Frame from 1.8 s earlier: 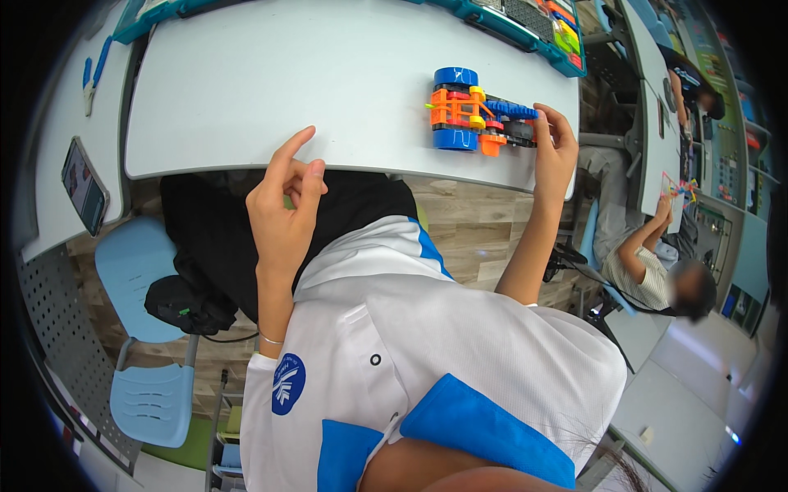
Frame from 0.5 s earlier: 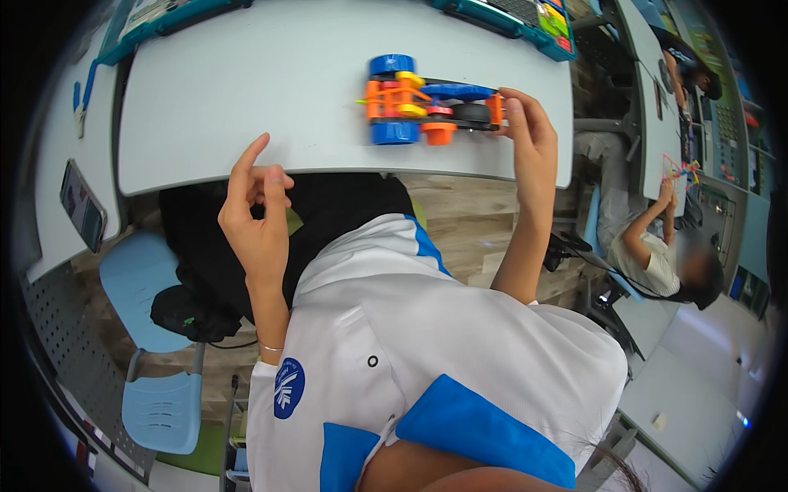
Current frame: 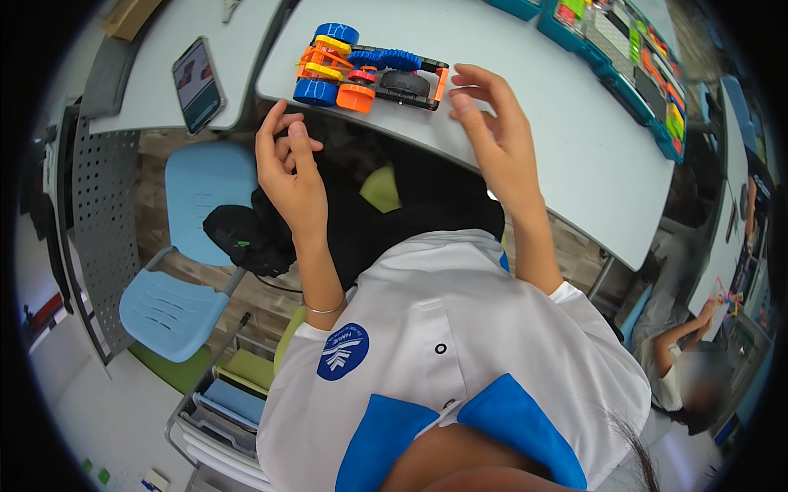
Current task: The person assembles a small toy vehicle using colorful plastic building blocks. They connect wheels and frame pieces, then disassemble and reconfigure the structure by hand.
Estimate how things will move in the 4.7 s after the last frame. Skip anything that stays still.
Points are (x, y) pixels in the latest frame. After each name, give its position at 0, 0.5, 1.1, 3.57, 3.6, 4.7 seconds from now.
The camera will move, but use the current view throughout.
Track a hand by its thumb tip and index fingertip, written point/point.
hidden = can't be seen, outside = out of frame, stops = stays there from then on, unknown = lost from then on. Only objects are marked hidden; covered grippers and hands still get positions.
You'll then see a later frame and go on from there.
colorful toy block vehicle: (367, 74) (367, 74) (367, 74) (600, 166) (599, 166) (554, 133)
blue plastic wheel: (336, 34) (336, 34) (336, 34) (591, 126) (591, 126) (540, 87)
left hand: (301, 123)/(287, 103) (295, 123)/(285, 103) (313, 122)/(309, 100) (331, 129)/(328, 108) (331, 129)/(329, 108) (435, 140)/(438, 114)
right hand: (462, 99)/(462, 75) (615, 127)/(590, 106) (678, 194)/(647, 159) (627, 167)/(644, 162) (628, 167)/(643, 162) (602, 142)/(618, 133)

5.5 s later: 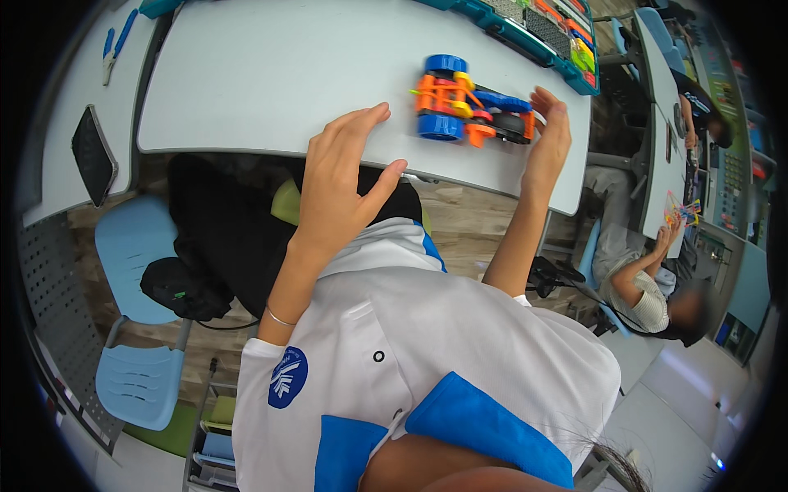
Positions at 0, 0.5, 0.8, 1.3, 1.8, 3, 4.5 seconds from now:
colorful toy block vehicle: (473, 106) (416, 86) (293, 91) (336, 83) (231, 89) (214, 89) (467, 130)
blue plastic wheel: (446, 65) (383, 44) (244, 63) (292, 49) (195, 61) (183, 59) (449, 88)
left hand: (391, 160)/(381, 109) (233, 125)/(211, 98) (184, 146)/(165, 125) (222, 140)/(197, 119) (203, 150)/(171, 130) (163, 153)/(135, 144) (333, 183)/(323, 140)
right hand: (562, 105)/(535, 88) (500, 74)/(466, 57) (382, 56)/(362, 34) (375, 110)/(399, 46) (281, 110)/(290, 51) (285, 60)/(293, 26) (476, 162)/(517, 120)

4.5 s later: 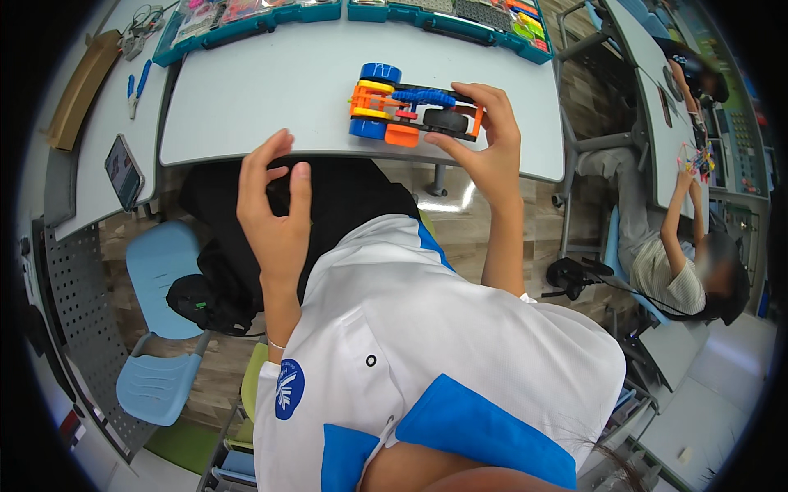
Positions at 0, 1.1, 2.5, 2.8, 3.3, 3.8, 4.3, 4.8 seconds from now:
colorful toy block vehicle: (412, 108) (333, 94) (289, 65) (284, 72) (272, 71) (262, 87) (246, 98) (252, 99)
blue plastic wheel: (380, 74) (287, 66) (241, 88) (242, 98) (259, 115) (278, 126) (276, 127) (283, 128)
left hand: (299, 163)/(287, 130) (299, 128)/(310, 91) (267, 96)/(264, 51) (264, 99)/(257, 59) (232, 66)/(237, 55) (211, 89)/(229, 80) (196, 110)/(209, 98) (200, 117)/(215, 105)
right hand: (432, 136)/(456, 88) (348, 125)/(354, 54) (276, 100)/(301, 2) (261, 105)/(283, 12) (292, 60)/(303, 16) (287, 98)/(302, 51) (328, 71)/(322, 56) (312, 99)/(313, 95)

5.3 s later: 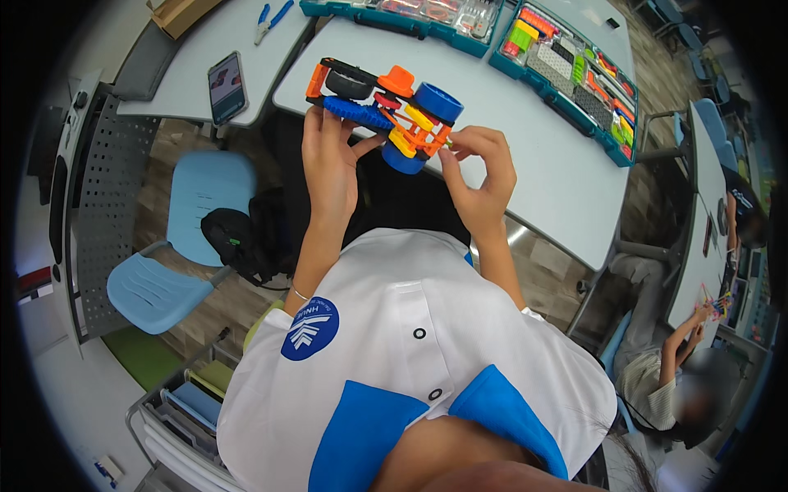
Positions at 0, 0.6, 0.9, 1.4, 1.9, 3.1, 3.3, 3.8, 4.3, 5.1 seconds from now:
colorful toy block vehicle: (385, 111) (365, 82) (363, 69) (358, 96) (391, 74) (372, 77) (380, 75) (399, 71) (401, 70) (419, 72)
blue plastic wheel: (401, 159) (368, 120) (368, 108) (351, 140) (368, 109) (361, 112) (365, 114) (367, 95) (368, 94) (389, 90)
left hand: (329, 104)/(344, 98) (325, 81)/(334, 62) (317, 64)/(328, 59) (326, 77)/(346, 71) (366, 70)/(390, 77) (361, 80)/(363, 76) (369, 79)/(371, 72) (367, 71)/(380, 69) (368, 87)/(374, 85) (400, 115)/(393, 68)
right hand: (440, 151)/(447, 136) (414, 142)/(417, 132) (418, 126)/(422, 119) (382, 114)/(393, 70) (402, 103)/(414, 68) (401, 115)/(410, 107) (401, 111)/(410, 101) (414, 95)/(429, 68) (417, 91)/(430, 66) (440, 90)/(447, 71)

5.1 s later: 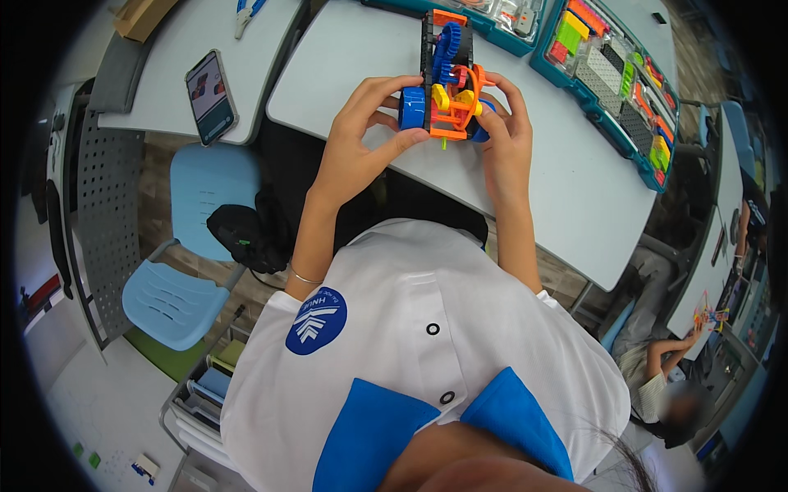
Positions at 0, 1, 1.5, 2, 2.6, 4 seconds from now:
colorful toy block vehicle: (449, 81) (518, 80) (504, 82) (502, 85) (500, 84) (452, 76)
blue plastic wheel: (412, 107) (334, 106) (392, 76) (391, 78) (343, 19) (344, 19)
small black axle cap: hidden hidden hidden (366, 78) (392, 39) (392, 39)
left hand: (426, 139)/(417, 76) (329, 86)/(346, 95) (412, 90)/(395, 53) (388, 105)/(379, 64) (365, 35)/(333, 12) (461, 80)/(460, 75)
right hand: (475, 106)/(482, 76) (544, 104)/(550, 82) (533, 105)/(539, 83) (530, 106)/(533, 83) (529, 104)/(534, 82) (461, 126)/(504, 68)

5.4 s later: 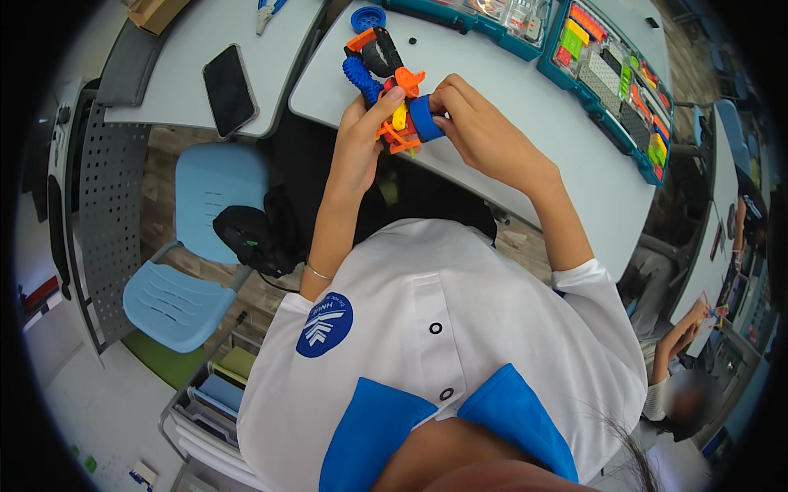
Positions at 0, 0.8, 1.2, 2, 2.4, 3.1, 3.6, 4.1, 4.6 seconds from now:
colorful toy block vehicle: (389, 92) (358, 97) (362, 96) (366, 98) (376, 113) (383, 176) (327, 177) (335, 267) (322, 268)
left hand: (396, 87)/(403, 89) (378, 105)/(363, 88) (379, 106)/(362, 88) (398, 122)/(366, 101) (409, 145)/(373, 119) (395, 192)/(383, 161) (322, 190)/(326, 162) (322, 294)/(321, 258) (316, 291)/(314, 248)
right hand: (436, 123)/(439, 111) (419, 118)/(414, 109) (416, 122)/(411, 112) (423, 128)/(422, 123) (430, 149)/(433, 149) (419, 219)/(422, 209) (366, 232)/(371, 221) (385, 296)/(390, 291) (388, 293)/(388, 288)

